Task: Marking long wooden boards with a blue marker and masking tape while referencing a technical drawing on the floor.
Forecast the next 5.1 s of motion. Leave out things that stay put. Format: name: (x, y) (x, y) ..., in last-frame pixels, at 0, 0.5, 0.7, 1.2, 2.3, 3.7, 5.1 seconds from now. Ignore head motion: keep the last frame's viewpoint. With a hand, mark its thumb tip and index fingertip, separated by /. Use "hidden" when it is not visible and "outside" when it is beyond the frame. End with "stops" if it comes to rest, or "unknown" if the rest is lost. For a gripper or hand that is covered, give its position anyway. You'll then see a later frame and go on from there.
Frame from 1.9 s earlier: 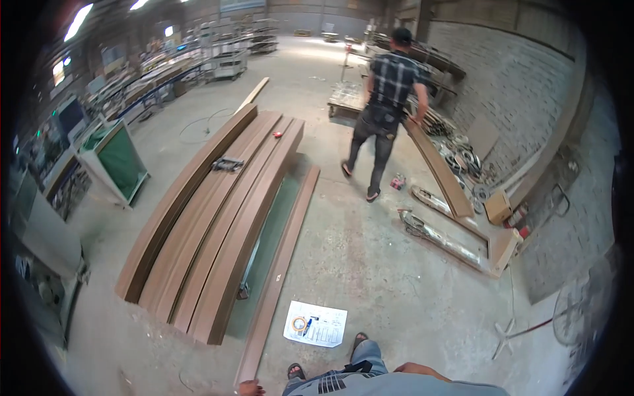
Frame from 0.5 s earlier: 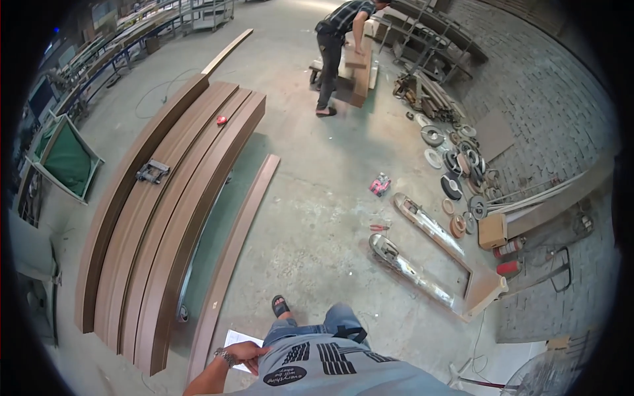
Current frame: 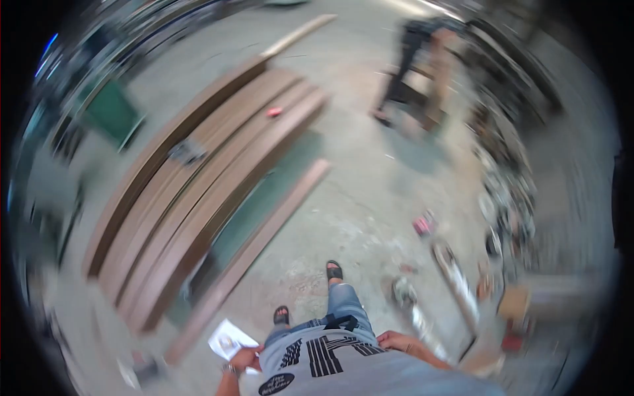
left hand: (263, 346)/(266, 355) (319, 358)/(327, 367) (330, 363)/(338, 369) (304, 387)/(310, 387) (283, 374)/(281, 378) outside outside
right hand: (380, 350)/(376, 353) (396, 271)/(389, 275) (384, 267)/(377, 266) (364, 312)/(360, 306) (297, 300)/(295, 300) (289, 371)/(291, 372) (383, 309)/(426, 275)

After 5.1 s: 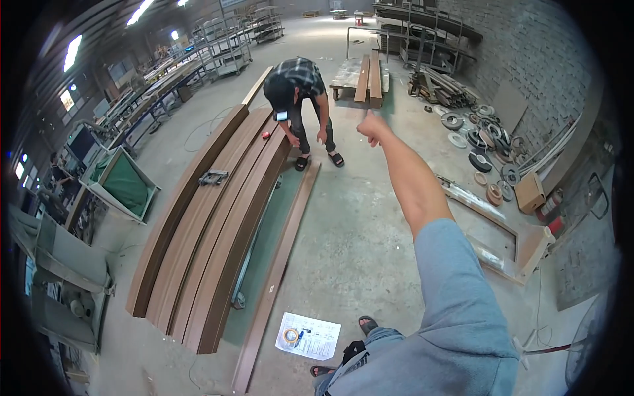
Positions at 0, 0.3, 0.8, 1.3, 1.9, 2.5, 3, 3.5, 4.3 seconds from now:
long wooden board: (278, 267) (278, 267) (278, 267) (278, 267) (278, 267) (278, 267) (278, 267) (278, 267) (307, 107)
left hand: outside (298, 384)/(304, 386) (309, 386)/(311, 387) (316, 352)/(312, 354) (327, 280)/(325, 285) (342, 266)/(344, 274) (342, 251)/(345, 257) (346, 251)/(344, 258) (323, 136)/(304, 118)
right hand: (362, 130)/(372, 110) (374, 136)/(378, 116) (410, 327)/(407, 333) (385, 227)/(384, 225) (373, 86)/(375, 81) (373, 84)/(374, 78) (375, 72)/(376, 71) (367, 96)/(370, 100) (372, 98)/(373, 95)

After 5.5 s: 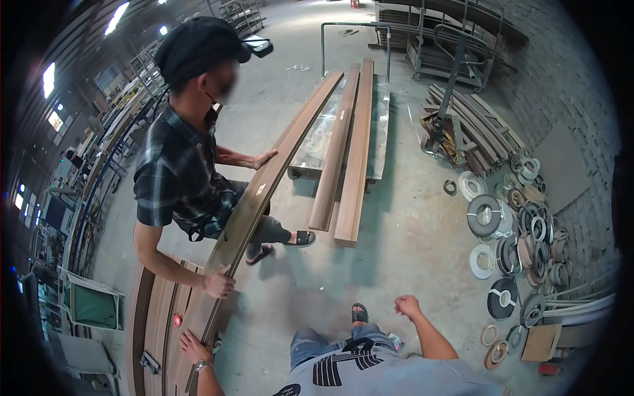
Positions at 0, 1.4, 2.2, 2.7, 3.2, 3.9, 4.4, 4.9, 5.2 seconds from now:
long wooden board: (256, 200) (295, 135) (300, 143) (298, 147) (325, 133) (325, 137) (336, 152) stops
left hand: (204, 345)/(184, 329) (242, 222)/(241, 226) (237, 249)/(230, 267) (265, 208)/(250, 234) (292, 201)/(286, 220) (301, 203)/(289, 214) (321, 315)/(326, 325) (337, 391)/(344, 389) outside
right hand: (395, 302)/(393, 304) (344, 204)/(342, 205) (329, 137)/(331, 141) (312, 129)/(309, 136) (333, 117)/(334, 122) (350, 213)/(349, 219) (376, 210)/(377, 212) (321, 294)/(319, 289) (283, 347)/(286, 343)

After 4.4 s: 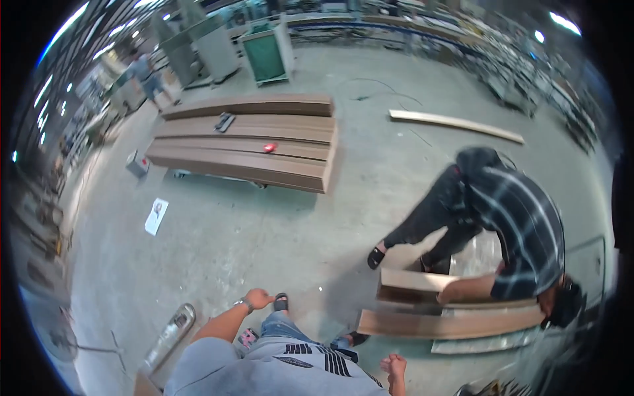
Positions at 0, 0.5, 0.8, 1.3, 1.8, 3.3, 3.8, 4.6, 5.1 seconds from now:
grey nail gun: (225, 123) (225, 123) (225, 123) (225, 123) (225, 123) (152, 168) (137, 163) (152, 166) (157, 163)
red tape measure: (269, 148) (269, 148) (269, 148) (269, 148) (269, 148) (152, 172) (137, 164) (150, 164) (156, 163)
left hand: (275, 298)/(267, 300) (207, 298)/(209, 304) (187, 269)/(190, 273) (153, 250)/(156, 256) (176, 163)/(176, 167) (151, 164)/(153, 170) (137, 161)/(138, 165) (153, 167)/(152, 166) (157, 166)/(157, 164)
right hand: (389, 353)/(387, 353) (296, 300)/(303, 297) (246, 258)/(252, 260) (197, 191)/(201, 193) (213, 177)/(220, 180) (148, 172)/(155, 167) (141, 166)/(146, 160) (149, 163)/(152, 165) (145, 167)/(147, 170)

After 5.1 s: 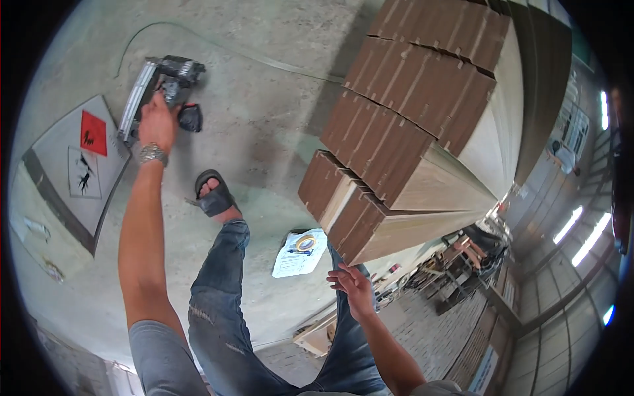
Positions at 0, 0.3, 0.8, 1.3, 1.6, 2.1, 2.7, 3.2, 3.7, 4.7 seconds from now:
grey nail gun: (160, 91) (160, 77) stops
long wooden board: (421, 228) (421, 228) (453, 228) (448, 238) (453, 260) (445, 293) (445, 282) (434, 283) (395, 268) (366, 210)
left hand: (178, 108)/(162, 96) (229, 133)/(223, 111) (369, 226)/(366, 198) (351, 248)/(336, 232) (374, 275)/(348, 266) (387, 301)/(369, 300) (433, 272)/(422, 255) (429, 274)/(419, 261) (350, 258)/(336, 240) (274, 211)/(272, 192)
right hand: (342, 274)/(338, 265) (347, 273)/(338, 266) (369, 235)/(345, 222) (348, 258)/(323, 247) (356, 304)/(336, 289) (349, 345)/(319, 338) (317, 353)/(312, 339) (326, 335)/(304, 329) (312, 273)/(298, 264) (281, 202)/(267, 203)

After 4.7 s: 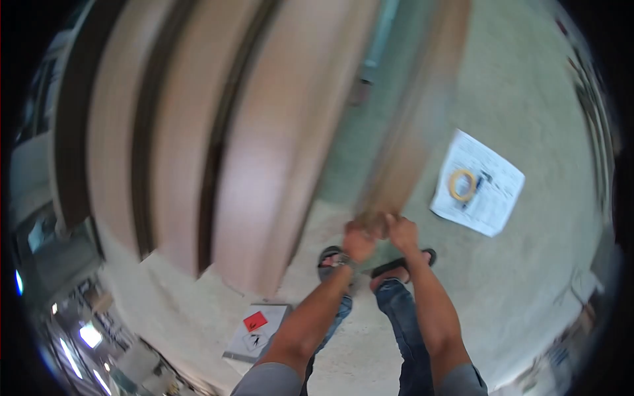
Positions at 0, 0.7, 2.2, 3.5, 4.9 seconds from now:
long wooden board: (426, 99) (456, 34) stops
long wooden board: (188, 129) (304, 60) (305, 31) (341, 15) (561, 160)
left hand: (385, 234)/(370, 225) (199, 236)/(214, 235) (218, 224)/(227, 236) (233, 272)/(247, 273) (517, 328)/(509, 308)
right hand: (388, 216)/(394, 223) (293, 251)/(307, 243) (235, 225)/(252, 221) (275, 265)/(293, 260) (535, 306)/(518, 305)

